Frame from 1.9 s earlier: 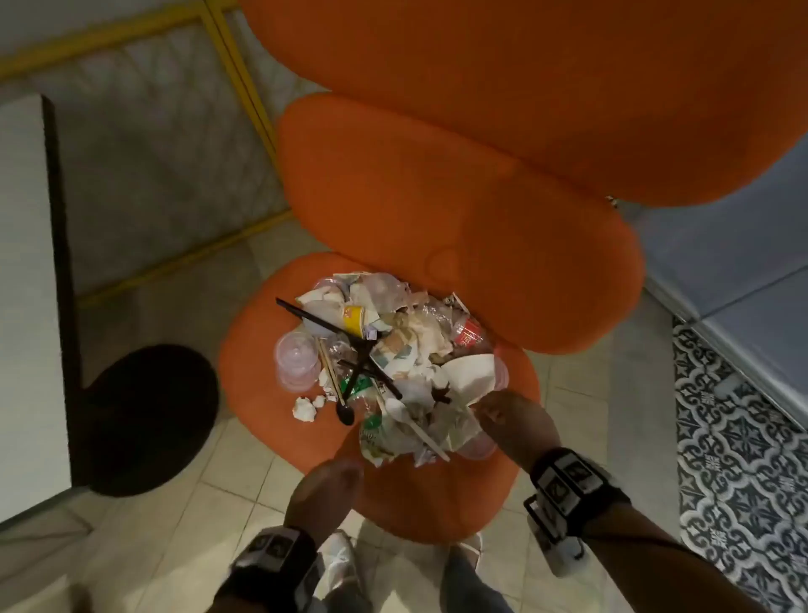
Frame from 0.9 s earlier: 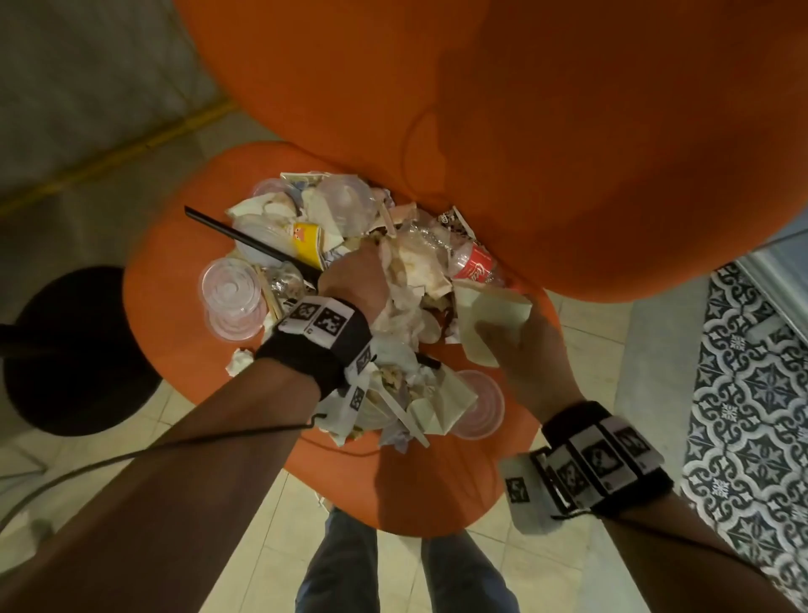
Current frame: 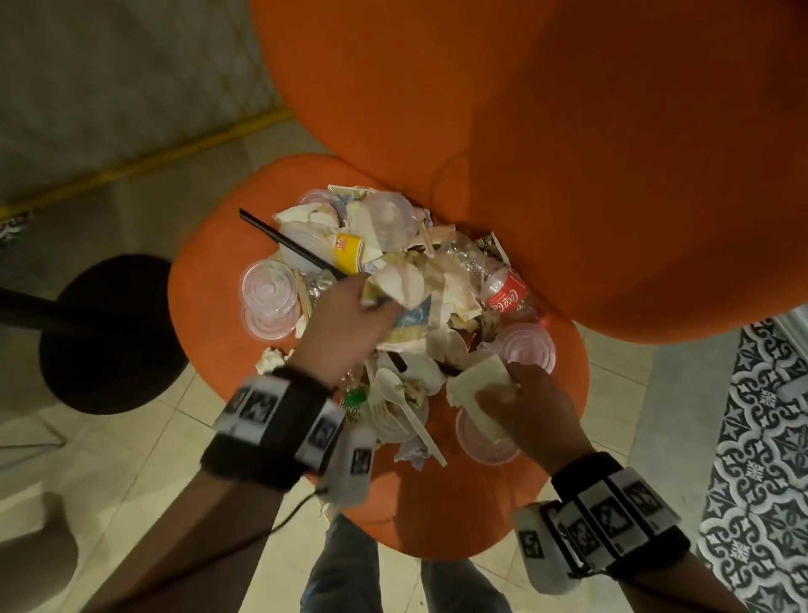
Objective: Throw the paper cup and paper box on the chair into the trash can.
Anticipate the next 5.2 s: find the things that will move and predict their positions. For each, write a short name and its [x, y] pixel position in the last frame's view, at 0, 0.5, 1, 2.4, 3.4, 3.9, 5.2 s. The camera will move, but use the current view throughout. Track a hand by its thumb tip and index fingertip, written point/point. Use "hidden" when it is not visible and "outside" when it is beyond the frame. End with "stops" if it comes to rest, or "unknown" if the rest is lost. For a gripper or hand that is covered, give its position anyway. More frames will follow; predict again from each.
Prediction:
white paper cup: [482, 392] [501, 328] [489, 320] outside outside outside hidden
crushed blue-printed paper cup: [401, 297] [400, 250] [398, 208] outside outside hidden hidden
yellow paper cup: [350, 252] hidden hidden hidden outside outside hidden
left hand: [401, 299]/[398, 296] [362, 268]/[367, 243] [393, 210]/[376, 212] outside outside outside [332, 255]/[332, 241]
right hand: [479, 390]/[489, 375] [496, 339]/[508, 299] [473, 325]/[497, 292] outside outside outside [397, 226]/[422, 238]

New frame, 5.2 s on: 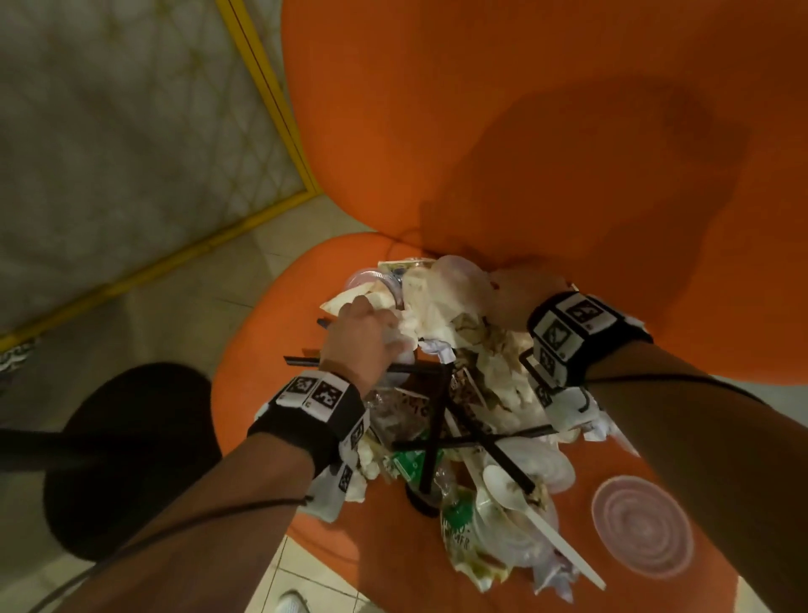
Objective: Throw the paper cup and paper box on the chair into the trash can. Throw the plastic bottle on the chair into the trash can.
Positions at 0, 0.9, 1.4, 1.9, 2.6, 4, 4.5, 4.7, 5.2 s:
crumpled white paper cup: [359, 300] [366, 258] [435, 297] [420, 291] [375, 269] outside outside outside hidden
flattened paper box: hidden [499, 280] [504, 334] [471, 348] [483, 314] outside outside outside outside
left hand: [401, 337]/[396, 321] [368, 271]/[363, 270] [436, 306]/[432, 303] [425, 290]/[418, 291] [379, 273]/[369, 289] outside outside outside outside
right hand: [471, 294]/[494, 302] [514, 261]/[506, 252] [501, 302]/[507, 312] [475, 319]/[479, 327] [498, 297]/[513, 307] outside outside outside outside

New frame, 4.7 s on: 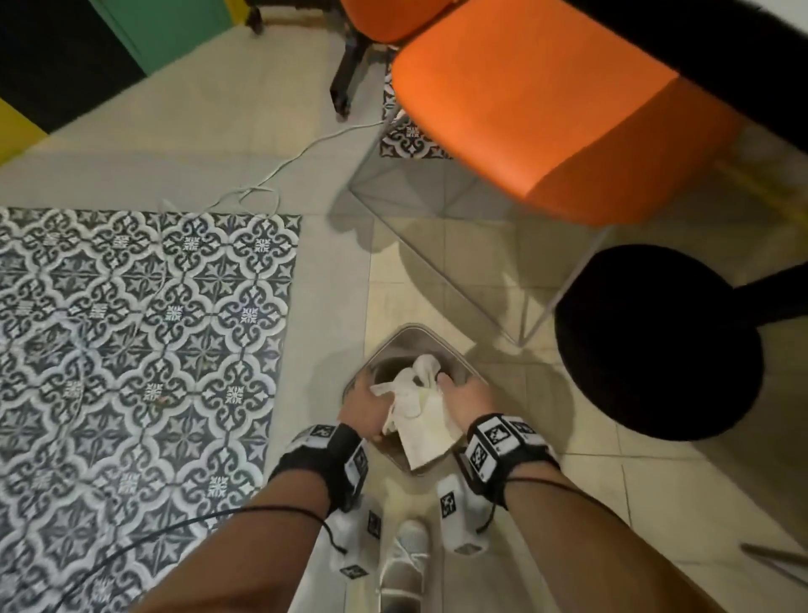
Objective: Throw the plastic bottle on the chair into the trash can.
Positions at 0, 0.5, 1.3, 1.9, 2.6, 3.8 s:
flattened paper box: [424, 420] [478, 431] hidden hidden hidden hidden
red-label Coca-Cola bottle: hidden hidden hidden outside hidden [477, 425]
green-label plastic bottle: outside outside outside outside hidden [441, 444]
left hand: [400, 393]/[382, 371] [528, 460]/[535, 461] outside outside unknown
right hand: [441, 373]/[453, 389] [610, 466]/[595, 454] unknown

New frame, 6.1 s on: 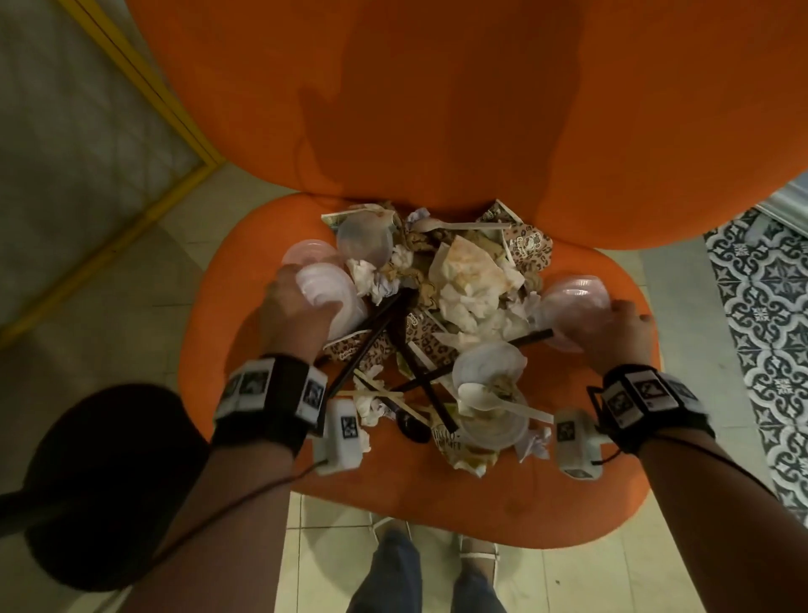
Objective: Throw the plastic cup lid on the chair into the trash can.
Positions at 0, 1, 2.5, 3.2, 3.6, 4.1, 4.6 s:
clear plastic cup lids: [326, 296] [318, 272] [366, 245] [345, 289] [342, 313] [351, 340] [307, 398]
translucent plastic cup lids: [574, 310] [487, 365] [495, 404] [493, 391] [521, 349] [557, 308] [462, 339]
left hand: [342, 299]/[305, 266] [336, 275]/[293, 247] [380, 247]/[349, 220] [357, 280]/[315, 259] [354, 302]/[313, 283] [360, 328]/[318, 314] [317, 384]/[268, 377]
right hand: [577, 317]/[604, 309] [493, 362]/[503, 336] [490, 415]/[507, 399] [493, 396]/[512, 367] [521, 352]/[527, 317] [551, 315]/[556, 286] [461, 330]/[474, 299]

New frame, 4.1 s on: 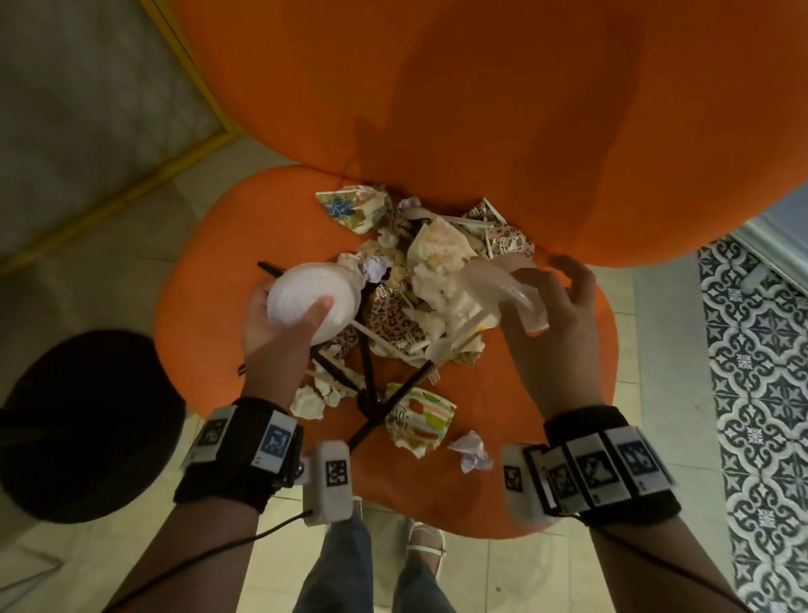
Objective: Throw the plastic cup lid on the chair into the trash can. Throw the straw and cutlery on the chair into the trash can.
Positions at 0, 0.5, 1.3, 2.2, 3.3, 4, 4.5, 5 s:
clear plastic cup lids: [313, 301] [258, 341] outside outside hidden hidden hidden hidden
translucent plastic cup lids: [502, 294] [400, 299] outside outside hidden hidden hidden hidden
black straws and black cutlery: hidden hidden hidden hidden [323, 318] [340, 299] [353, 279] [344, 281]
black straw and white cutlery: [394, 401] [394, 401] [394, 401] [394, 401] [394, 401] [461, 344] [492, 283] [465, 213]
left hand: [324, 291]/[286, 272] [269, 331]/[225, 317] outside outside [309, 333]/[304, 340] [297, 315]/[303, 309] [326, 300]/[330, 277] [325, 300]/[322, 274]
right hand: [505, 306]/[513, 279] [409, 301]/[426, 274] outside outside [432, 387]/[404, 368] [498, 354]/[486, 347] [465, 317]/[473, 327] [480, 257]/[483, 254]

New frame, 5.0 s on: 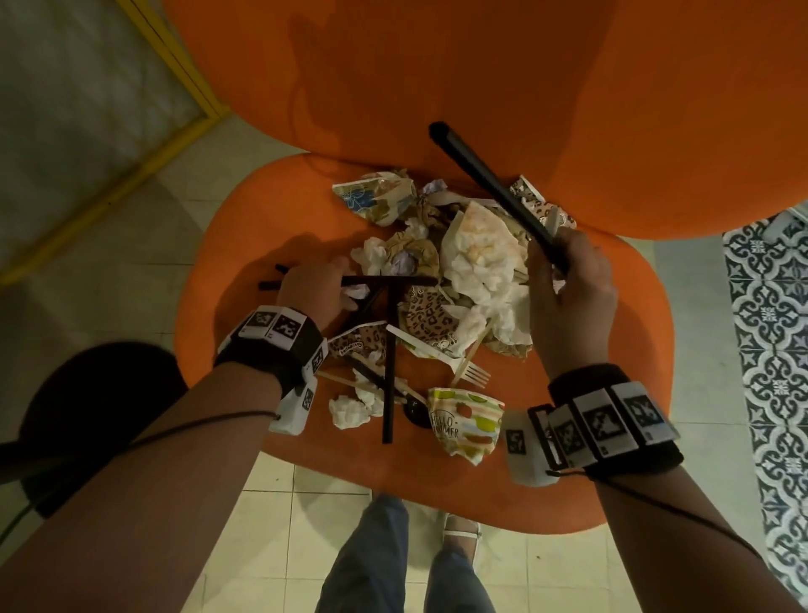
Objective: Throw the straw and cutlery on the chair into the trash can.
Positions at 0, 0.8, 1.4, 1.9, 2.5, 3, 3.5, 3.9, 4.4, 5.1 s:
black straws and black cutlery: [372, 281] [331, 253] [316, 338] [297, 286] [311, 264] [383, 273] [350, 255] [341, 321] [357, 327] [358, 311]
black straw and white cutlery: [497, 193] [479, 264] [364, 333] [372, 292] [460, 160] [429, 167] [452, 164] [370, 337] [395, 329] [387, 334]
flattened green-and-yellow paper cup: [466, 422] [466, 422] [466, 422] [421, 494] hidden hidden hidden hidden hidden hidden
left hand: [356, 305]/[348, 275] [306, 281]/[303, 277] [346, 366]/[344, 378] [316, 322]/[320, 326] [313, 295]/[313, 297] [366, 299]/[353, 294] [330, 279]/[326, 280] [371, 352]/[348, 371] [379, 363]/[373, 382] [389, 347]/[382, 363]
right hand: [541, 251]/[541, 246] [485, 324]/[490, 327] [429, 349]/[430, 339] [419, 318]/[432, 314] [470, 245]/[469, 241] [468, 201]/[486, 210] [506, 194]/[509, 196] [406, 375]/[414, 375] [417, 371]/[436, 362] [425, 373]/[439, 388]

